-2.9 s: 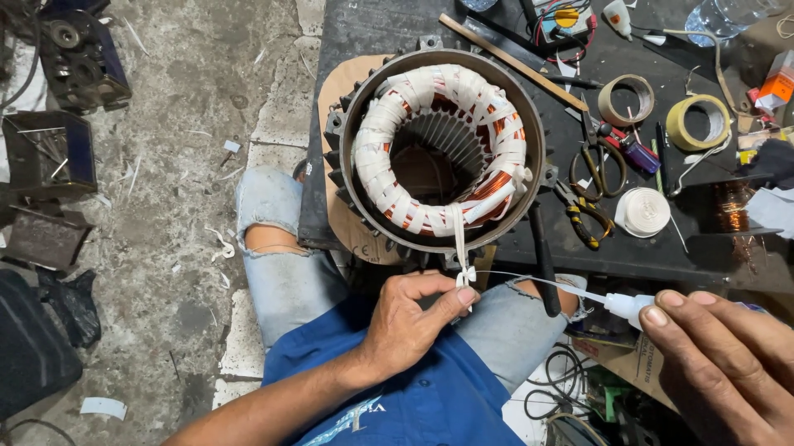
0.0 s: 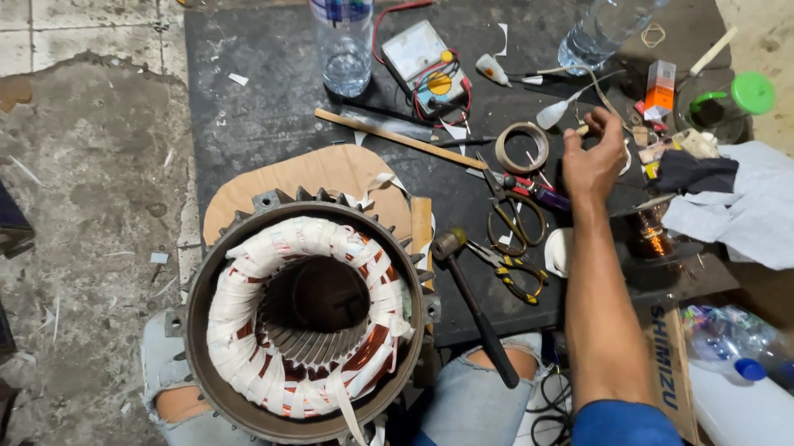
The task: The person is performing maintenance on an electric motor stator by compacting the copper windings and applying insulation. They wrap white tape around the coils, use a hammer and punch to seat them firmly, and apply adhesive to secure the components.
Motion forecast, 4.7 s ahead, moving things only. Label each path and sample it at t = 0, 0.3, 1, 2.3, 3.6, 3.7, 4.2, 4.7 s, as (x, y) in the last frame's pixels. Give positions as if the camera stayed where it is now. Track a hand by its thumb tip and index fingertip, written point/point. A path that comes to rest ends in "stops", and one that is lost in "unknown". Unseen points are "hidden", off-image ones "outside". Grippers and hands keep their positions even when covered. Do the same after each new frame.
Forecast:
large metal scissors: (505, 204) (505, 204) (591, 274) outside (541, 320) (533, 307) (519, 300) (519, 300)
long strip of white tape: (382, 186) (382, 186) (382, 186) (382, 186) (382, 186) (382, 186) (382, 186) (380, 162)
right hand: (566, 138)/(586, 121) (513, 251)/(529, 239) (567, 306)/(580, 277) outside (529, 323)/(564, 335) (527, 321)/(558, 331) (440, 220)/(445, 206) (416, 149)/(413, 149)

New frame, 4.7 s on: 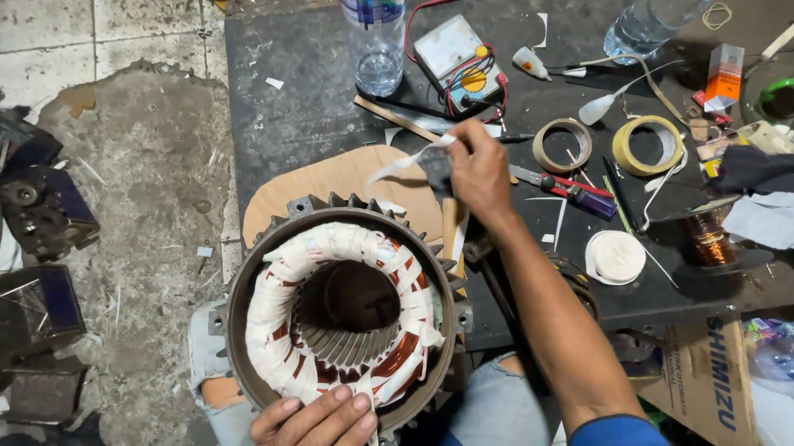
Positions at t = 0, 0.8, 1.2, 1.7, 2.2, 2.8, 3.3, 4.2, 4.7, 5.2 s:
long strip of white tape: (416, 156) (543, 435) (502, 439) outside (490, 418) (488, 431) (482, 415) (480, 398) stops
left hand: (365, 413)/(378, 413) outside (519, 434)/(546, 445) outside/(529, 431) (491, 430)/(497, 403) (491, 434)/(497, 434) (491, 419)/(497, 417) (492, 403)/(496, 403) stops
right hand: (453, 143)/(449, 142) outside outside (556, 352)/(563, 337) (539, 315)/(555, 299) (500, 324)/(507, 296) (511, 289)/(516, 263) (510, 290)/(514, 268) (541, 291)/(546, 277) (601, 287)/(598, 275)

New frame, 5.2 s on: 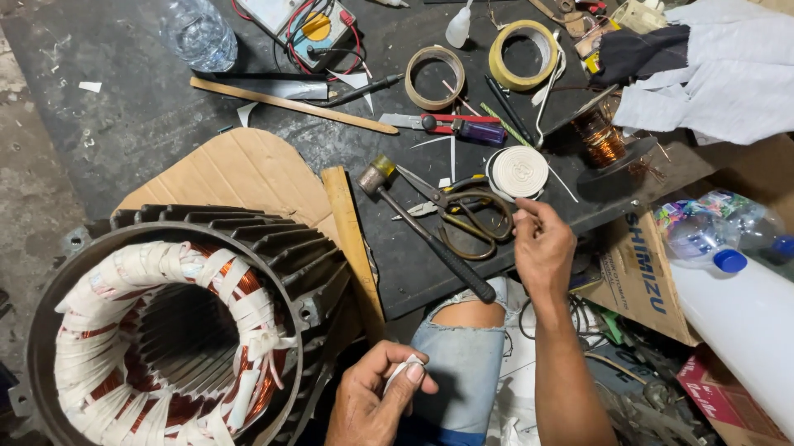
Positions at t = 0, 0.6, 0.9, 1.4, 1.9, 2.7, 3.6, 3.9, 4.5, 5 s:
long strip of white tape: (403, 369) (391, 385) (393, 404) outside outside outside outside outside outside outside
bent copper wire needle: hidden hidden (530, 208) (464, 414) outside outside outside outside outside outside
left hand: (416, 371)/(424, 367) (403, 388)/(413, 381) (404, 407)/(415, 398) outside outside outside outside outside outside outside
right hand: (520, 217)/(518, 205) (502, 213)/(502, 198) (544, 204)/(544, 210) (475, 434)/(469, 428) outside outside outside outside outside outside

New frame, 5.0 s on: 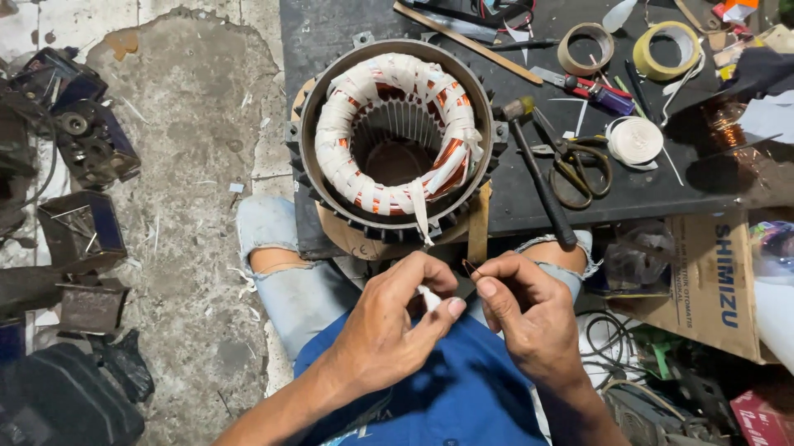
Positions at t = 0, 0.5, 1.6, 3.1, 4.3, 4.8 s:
long strip of white tape: (429, 299) (428, 294) (448, 274) (476, 277) (427, 258) (461, 301)
bent copper wire needle: (469, 268) hidden (470, 271) (471, 356) (465, 334) (442, 277)
left hand: (453, 303)/(448, 292) (445, 299)/(443, 278) (444, 279)/(441, 270) (452, 295)/(454, 293) (439, 284)/(437, 279) (409, 277)/(413, 267)
right hand: (482, 288)/(477, 282) (443, 328)/(432, 305) (484, 292)/(473, 283) (498, 264)/(500, 260) (457, 372)/(452, 342) (561, 294)/(536, 295)

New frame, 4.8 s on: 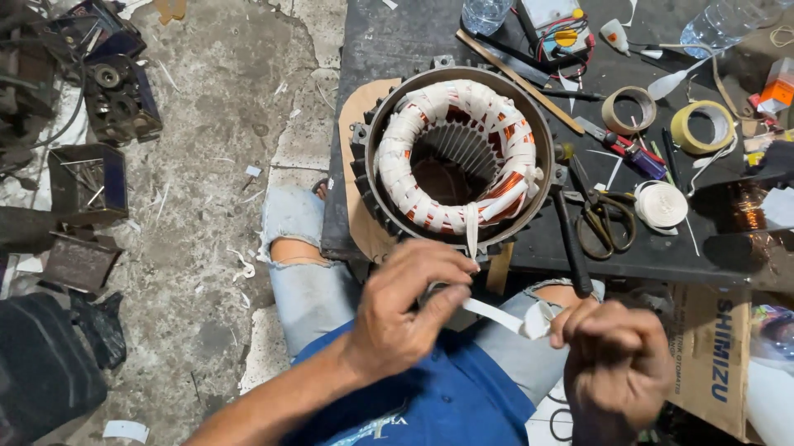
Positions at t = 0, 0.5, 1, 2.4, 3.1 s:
long strip of white tape: (509, 318) (459, 225) (479, 225) (487, 256) (485, 242)
bent copper wire needle: (481, 293) (466, 244) (475, 181) (550, 245) hidden
left hand: (464, 287)/(470, 278) (433, 225)/(445, 215) (470, 210)/(473, 206) (481, 249)/(488, 236) (485, 238)/(487, 234)
right hand: (607, 329)/(579, 325) (474, 245)/(474, 255) (486, 237)/(488, 252) (552, 279)/(559, 261) (544, 227)/(546, 219)

